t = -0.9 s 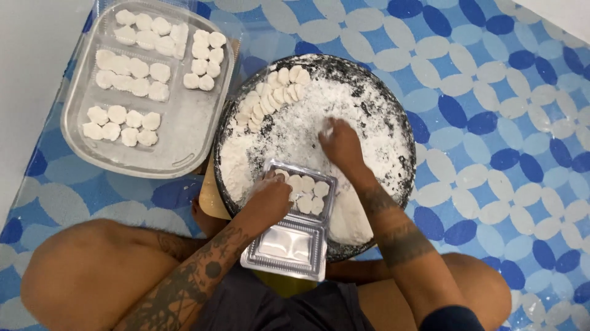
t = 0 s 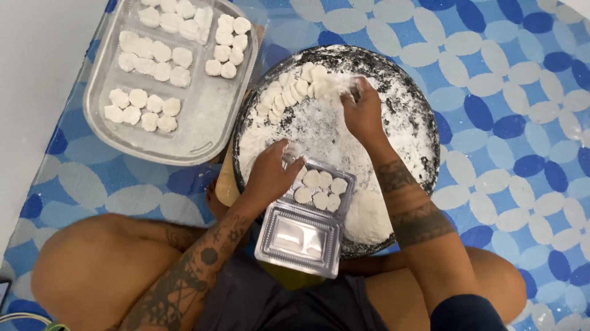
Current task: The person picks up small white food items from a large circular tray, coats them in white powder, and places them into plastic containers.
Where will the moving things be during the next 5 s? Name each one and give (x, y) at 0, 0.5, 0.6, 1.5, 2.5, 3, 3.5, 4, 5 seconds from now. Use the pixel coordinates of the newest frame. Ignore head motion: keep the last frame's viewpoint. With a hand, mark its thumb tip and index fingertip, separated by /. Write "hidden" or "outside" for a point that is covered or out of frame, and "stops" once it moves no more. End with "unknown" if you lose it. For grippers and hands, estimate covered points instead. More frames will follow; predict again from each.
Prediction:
handful of white dough discs: (336, 86) (358, 172) (362, 175) (346, 189) (320, 182) (319, 182) (322, 184) (319, 180) (316, 175)
left hand: (304, 165)/(289, 147) (325, 185)/(322, 160) (328, 186)/(329, 165) (339, 190)/(332, 188) (287, 198)/(290, 185) (295, 198)/(293, 192) (291, 175)/(291, 154) (289, 164)/(288, 155) (293, 176)/(295, 160)
right hand: (344, 94)/(345, 88) (370, 173)/(369, 162) (376, 177)/(374, 166) (350, 202)/(349, 197) (313, 217)/(313, 207) (339, 178)/(347, 168) (357, 178)/(371, 162) (348, 183)/(349, 171) (349, 176)/(357, 163)

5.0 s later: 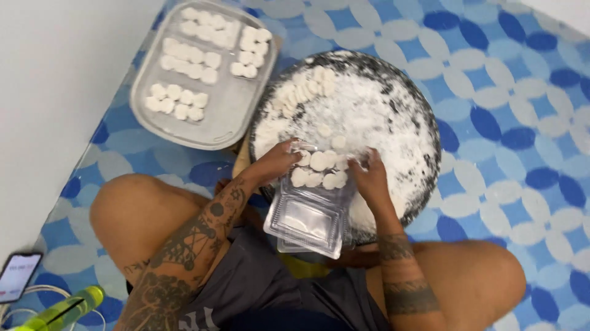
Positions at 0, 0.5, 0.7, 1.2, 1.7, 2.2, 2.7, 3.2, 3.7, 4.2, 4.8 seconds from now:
clear plastic clamshell container: (312, 195) (270, 143) (260, 132) (248, 112) (243, 111) stops
handful of white dough discs: (321, 161) (265, 114) (244, 114) (235, 104) (231, 106) stops
handful of white dough discs: hidden hidden hidden hidden (328, 81) (330, 85) (327, 110) (342, 140) (348, 159) (343, 170) (337, 176)
left hand: (299, 157)/(302, 146) (238, 124)/(240, 110) (222, 122)/(216, 116) (226, 132)/(198, 126) (230, 133)/(194, 129) (290, 121)/(270, 107) (296, 108)/(279, 94) (303, 118)/(287, 101) (344, 168)/(330, 147) (333, 168)/(328, 153) (333, 174)/(329, 172)
right hand: (351, 161)/(358, 151) (325, 176)/(321, 162) (298, 140)/(298, 132) (280, 105)/(291, 91) (322, 129)/(325, 118) (328, 100)/(335, 77) (318, 119)/(327, 106) (338, 147)/(341, 135) (353, 166)/(353, 154) (347, 178)/(356, 166) (344, 185)/(345, 175)

